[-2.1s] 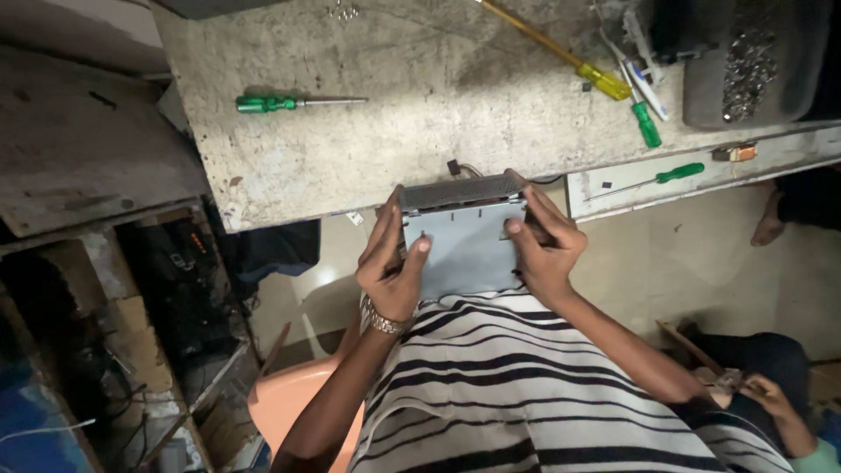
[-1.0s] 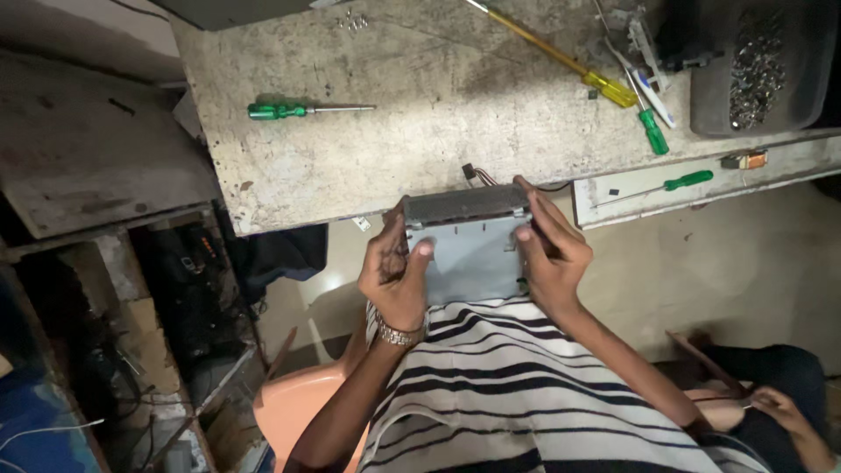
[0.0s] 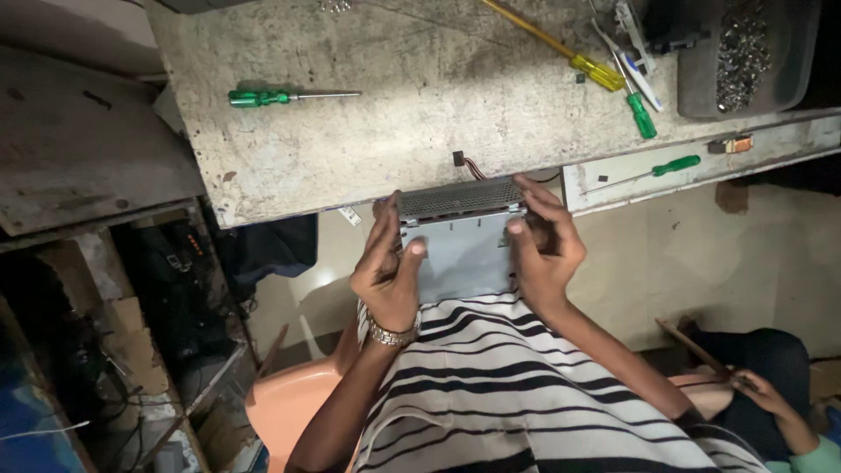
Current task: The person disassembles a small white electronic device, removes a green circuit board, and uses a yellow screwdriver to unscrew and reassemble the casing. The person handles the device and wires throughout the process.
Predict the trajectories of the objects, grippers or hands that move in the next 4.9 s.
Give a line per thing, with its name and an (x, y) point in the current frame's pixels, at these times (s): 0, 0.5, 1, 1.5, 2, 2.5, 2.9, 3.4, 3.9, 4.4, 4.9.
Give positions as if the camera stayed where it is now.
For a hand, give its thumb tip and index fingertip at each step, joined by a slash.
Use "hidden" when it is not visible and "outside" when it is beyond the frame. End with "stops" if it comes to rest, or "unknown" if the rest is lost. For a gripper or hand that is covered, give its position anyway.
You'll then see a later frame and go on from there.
gray metal power supply unit with wires: (461, 243) (464, 246) (465, 250) (465, 260) (466, 269) (465, 267) (460, 265) (461, 268) (464, 270) (464, 270) (462, 217)
left hand: (420, 240)/(392, 207) (423, 243)/(395, 205) (421, 251)/(396, 224) (424, 255)/(397, 224) (422, 266)/(395, 225) (419, 272)/(397, 246) (413, 269)/(391, 239) (419, 269)/(380, 235) (419, 263)/(396, 231) (417, 261)/(397, 229) (439, 174)/(429, 136)
right hand: (512, 220)/(524, 196) (517, 222)/(527, 189) (516, 228)/(527, 207) (516, 239)/(523, 212) (518, 252)/(521, 222) (516, 251)/(518, 223) (509, 248)/(512, 218) (504, 247)/(517, 202) (511, 245)/(513, 208) (506, 247)/(511, 210) (515, 202)/(520, 179)

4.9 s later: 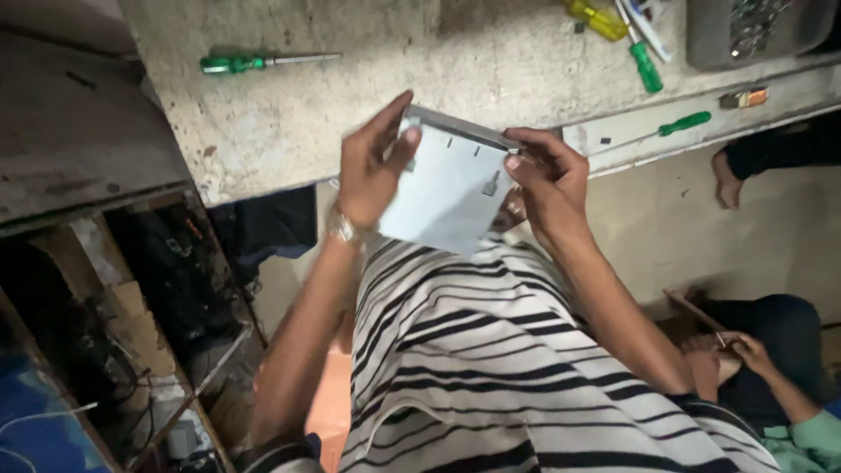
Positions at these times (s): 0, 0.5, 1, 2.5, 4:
gray metal power supply unit with wires: (448, 181) (444, 107) (465, 78) (461, 86) (452, 92)
left hand: (420, 133)/(408, 92) (457, 48)/(455, 1) (519, 105)/(486, 8) (504, 112)/(487, 14) (461, 33)/(466, 15)
right hand: (506, 163)/(511, 138) (494, 117)/(499, 101) (527, 92)/(520, 80) (497, 107)/(511, 94) (506, 96)/(515, 92)

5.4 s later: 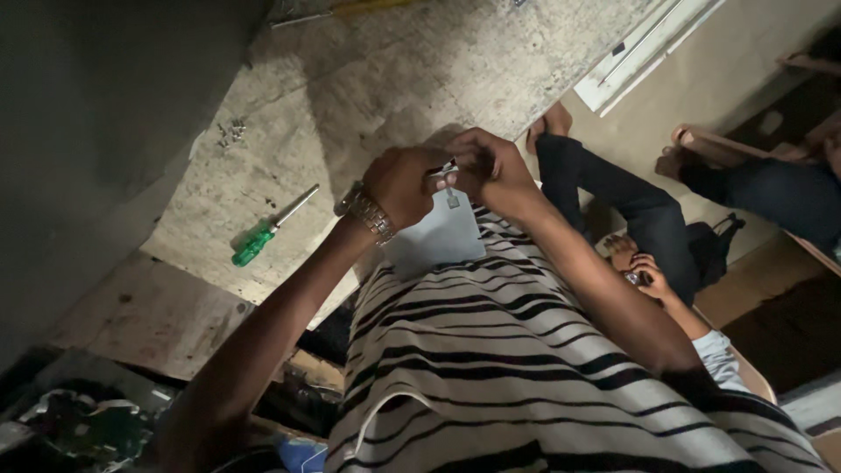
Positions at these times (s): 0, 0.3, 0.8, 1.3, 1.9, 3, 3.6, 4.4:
gray metal power supply unit with wires: (434, 221) (437, 221) (437, 228) (419, 236) (408, 243) (416, 223) (411, 224) (410, 216)
left hand: (450, 177)/(448, 167) (450, 182)/(461, 154) (448, 186)/(441, 169) (376, 212)/(352, 184) (369, 212)/(350, 187) (397, 213)/(365, 188) (397, 214)/(358, 190) (388, 211)/(364, 192)
right hand: (448, 179)/(448, 151) (447, 179)/(452, 163) (452, 183)/(458, 169) (422, 200)/(417, 181) (366, 219)/(353, 197) (358, 186)/(354, 186) (358, 217)/(349, 198) (363, 185)/(355, 192)

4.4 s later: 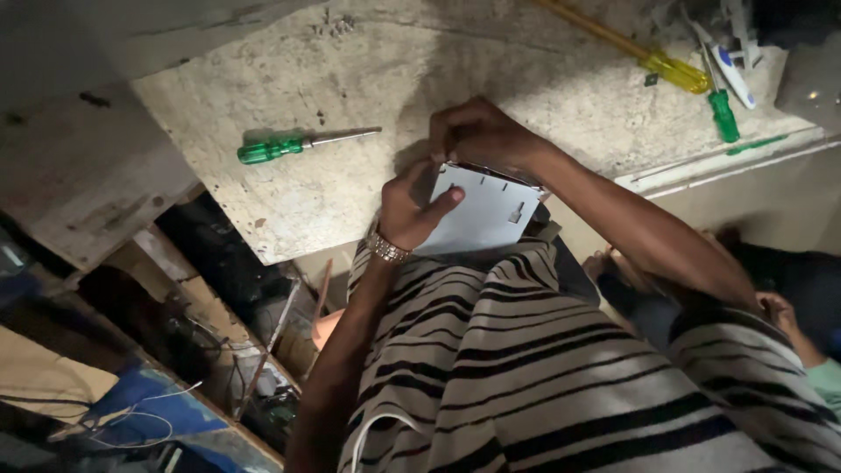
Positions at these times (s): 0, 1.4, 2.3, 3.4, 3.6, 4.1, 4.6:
gray metal power supply unit with wires: (478, 208) (485, 197) (420, 210) (430, 238) (434, 264) (443, 273) (479, 244)
left hand: (461, 192)/(439, 161) (455, 168)/(447, 138) (341, 183)/(364, 166) (351, 188)/(383, 171) (353, 179)/(379, 165) (389, 216)/(383, 174) (494, 286)/(477, 214)
right hand: (452, 156)/(444, 158) (500, 159)/(500, 114) (464, 342)/(478, 280) outside/(459, 360) (498, 354)/(486, 272) (507, 319)/(479, 239) (517, 268)/(493, 211)

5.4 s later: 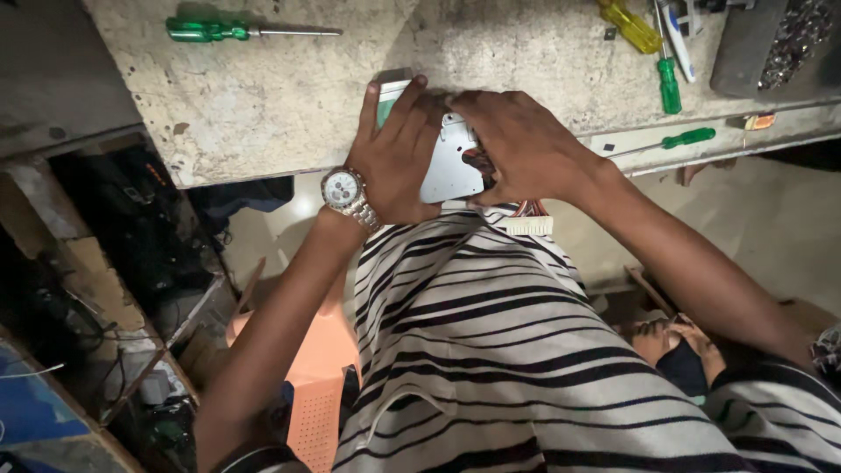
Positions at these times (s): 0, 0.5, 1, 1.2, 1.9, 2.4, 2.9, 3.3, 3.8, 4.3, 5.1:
gray metal power supply unit with wires: (440, 145) (437, 143) (419, 142) (419, 138) (425, 142) (419, 147) (427, 150) (418, 113) (436, 131) (435, 131) (433, 144)
long yellow screwdriver: (622, 18) (622, 18) (622, 18) (622, 18) (622, 18) (622, 18) (622, 18) (622, 18) (622, 18) (622, 13) (509, 319)
left hand: (441, 204)/(435, 105) (444, 201)/(436, 108) (410, 144)/(366, 71) (398, 101)/(374, 80) (388, 88)/(372, 88) (390, 94)/(373, 78) (394, 155)/(365, 85) (424, 173)/(361, 71) (453, 201)/(408, 143) (447, 195)/(403, 141) (452, 193)/(399, 141)
right hand: (476, 200)/(455, 99) (467, 199)/(457, 114) (466, 206)/(462, 118) (464, 206)/(459, 112) (467, 210)/(479, 121) (458, 203)/(454, 114) (468, 226)/(461, 136) (474, 163)/(479, 116) (519, 155)/(524, 114) (625, 35)/(638, 17) (461, 292)/(470, 294)

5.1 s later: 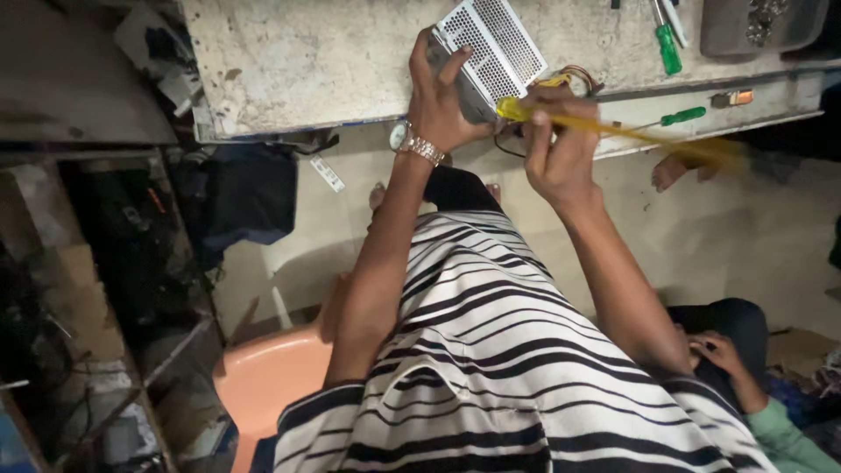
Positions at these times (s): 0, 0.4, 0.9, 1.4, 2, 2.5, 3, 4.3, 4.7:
gray metal power supply unit with wires: (488, 58) (488, 53) (488, 53) (490, 48) (490, 43) (487, 34) (437, 84) (498, 84) (501, 82)
long yellow screwdriver: (611, 130) (629, 116) (636, 123) (668, 29) outside stops
left hand: (497, 124)/(462, 43) (500, 127)/(459, 41) (500, 130)/(466, 43) (493, 120)/(463, 41) (495, 117)/(464, 41) (477, 132)/(444, 35) (355, 89)/(369, 84) (506, 144)/(444, 99) (502, 140)/(440, 95)
right hand: (561, 108)/(570, 105) (556, 103)/(556, 96) (559, 105)/(565, 96) (641, 30)/(644, 23) (627, 7)/outside (481, 89)/outside (462, 100)/(483, 54) (515, 74)/(504, 43) (525, 82)/(503, 43)

